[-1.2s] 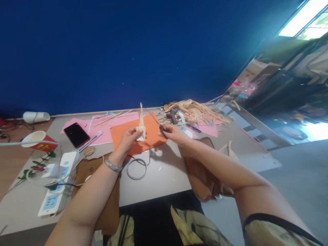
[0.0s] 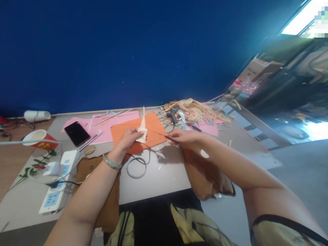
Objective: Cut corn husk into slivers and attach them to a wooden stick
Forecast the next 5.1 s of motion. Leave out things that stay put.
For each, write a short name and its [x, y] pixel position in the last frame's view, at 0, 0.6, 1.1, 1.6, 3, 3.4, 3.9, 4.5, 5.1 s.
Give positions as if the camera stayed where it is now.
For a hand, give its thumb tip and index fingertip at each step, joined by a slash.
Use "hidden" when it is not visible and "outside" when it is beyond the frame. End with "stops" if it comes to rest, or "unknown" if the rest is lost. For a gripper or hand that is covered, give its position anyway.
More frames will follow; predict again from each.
black-handled scissors: [166, 136] [161, 137] [159, 138] [160, 138] [147, 116] [158, 110] [153, 113] [156, 115] [151, 117]
pale corn husk piece: [142, 133] [145, 137] [145, 138] [146, 139] [145, 138] [145, 137] [148, 139] [148, 141] [142, 135]
left hand: [145, 132]/[145, 132] [148, 136]/[148, 137] [149, 138]/[148, 139] [149, 139]/[148, 139] [149, 135]/[147, 137] [148, 135]/[147, 138] [150, 140]/[147, 142] [151, 141]/[148, 143] [143, 132]/[146, 130]
right hand: [168, 143]/[174, 145] [163, 141]/[168, 145] [160, 142]/[170, 145] [161, 141]/[169, 146] [142, 125]/[145, 124] [151, 118]/[154, 117] [148, 123]/[152, 121] [153, 127]/[156, 123] [148, 129]/[152, 125]

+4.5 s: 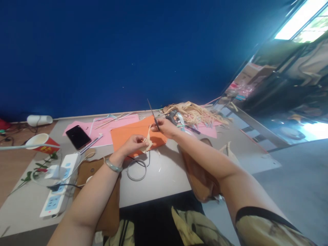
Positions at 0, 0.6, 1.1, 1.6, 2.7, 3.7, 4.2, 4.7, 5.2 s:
black-handled scissors: [155, 118] [150, 120] [149, 120] [151, 118] [154, 135] [155, 136] [155, 126] [142, 130] [138, 131]
pale corn husk piece: [148, 143] [141, 138] [141, 140] [142, 139] [141, 139] [140, 140] [136, 138] [130, 140] [124, 142]
left hand: [150, 143]/[147, 145] [143, 134]/[146, 133] [143, 136]/[146, 135] [145, 137]/[145, 136] [145, 135]/[144, 135] [144, 137]/[143, 138] [139, 134]/[137, 128] [146, 134]/[143, 129] [141, 131]/[138, 127]
right hand: [152, 129]/[155, 125] [148, 131]/[151, 128] [147, 131]/[150, 128] [148, 130]/[152, 127] [156, 142]/[164, 141] [155, 139]/[160, 144] [154, 130]/[158, 135] [145, 133]/[146, 137] [150, 141]/[149, 139]

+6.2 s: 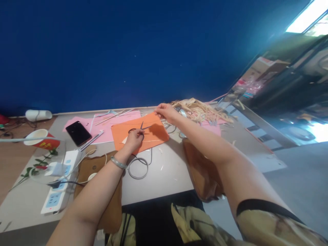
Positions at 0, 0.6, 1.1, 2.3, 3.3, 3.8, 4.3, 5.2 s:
right hand: [153, 111]/[156, 111] [129, 115]/[129, 115] [141, 117]/[142, 118] unknown

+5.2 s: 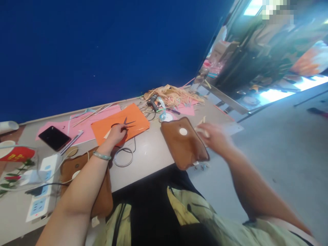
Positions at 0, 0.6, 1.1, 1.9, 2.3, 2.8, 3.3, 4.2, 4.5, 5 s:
black-handled scissors: [124, 124] [124, 126] [121, 121] [124, 118] [129, 118] [135, 113] [125, 116] [129, 117] [132, 116] [132, 117]
pale corn husk piece: [107, 135] [107, 135] [107, 135] [107, 135] [107, 135] [107, 135] [107, 135] [107, 135] [118, 128] [128, 124]
left hand: [124, 131]/[128, 128] [124, 132]/[127, 129] [123, 128]/[125, 125] [124, 125]/[124, 120] [124, 124]/[127, 118] [119, 119]/[124, 123] [125, 121]/[124, 124] [111, 135]/[111, 134] [116, 127]/[114, 129] [126, 123]/[125, 126]
right hand: [197, 134]/[193, 131] [194, 134]/[193, 134] [191, 118]/[195, 110] [126, 128]/[125, 128] [131, 122]/[130, 122] [138, 119]/[135, 118] [131, 122]/[132, 118] [130, 122]/[134, 124] stops

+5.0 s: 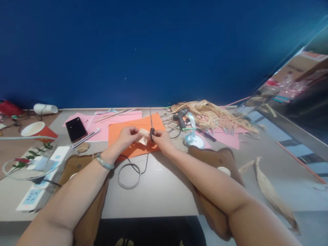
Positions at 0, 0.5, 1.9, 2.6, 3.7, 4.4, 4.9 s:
black-handled scissors: [152, 128] [159, 123] [156, 125] [153, 126] [154, 126] [146, 139] [145, 139]
pale corn husk piece: [144, 136] [151, 132] [146, 132] [141, 133] [139, 133] [120, 123] [124, 124]
left hand: [143, 134]/[140, 136] [134, 131]/[133, 126] [143, 135]/[142, 137] [148, 136]/[147, 137] [143, 134]/[143, 136] [129, 122]/[130, 124] [133, 125]/[134, 126]
right hand: [146, 135]/[151, 138] [154, 130]/[156, 133] [151, 132]/[153, 134] [148, 135]/[152, 136] [149, 134]/[152, 137] [144, 150]/[151, 149] [142, 148]/[152, 149]

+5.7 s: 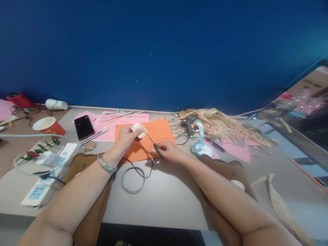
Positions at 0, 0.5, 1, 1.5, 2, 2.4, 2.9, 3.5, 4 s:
pale corn husk piece: [137, 128] [137, 129] [141, 132] [141, 134] [142, 134] [134, 126] [130, 123] [138, 128] [137, 128]
thin corn husk sliver: hidden [144, 128] [147, 132] [147, 132] [157, 132] stops
left hand: [143, 130]/[144, 130] [143, 130]/[143, 131] [146, 134]/[146, 135] [146, 134]/[146, 136] [146, 134]/[144, 137] [140, 128]/[139, 129] [136, 124]/[135, 127] [143, 129]/[141, 132] [143, 130]/[142, 132]

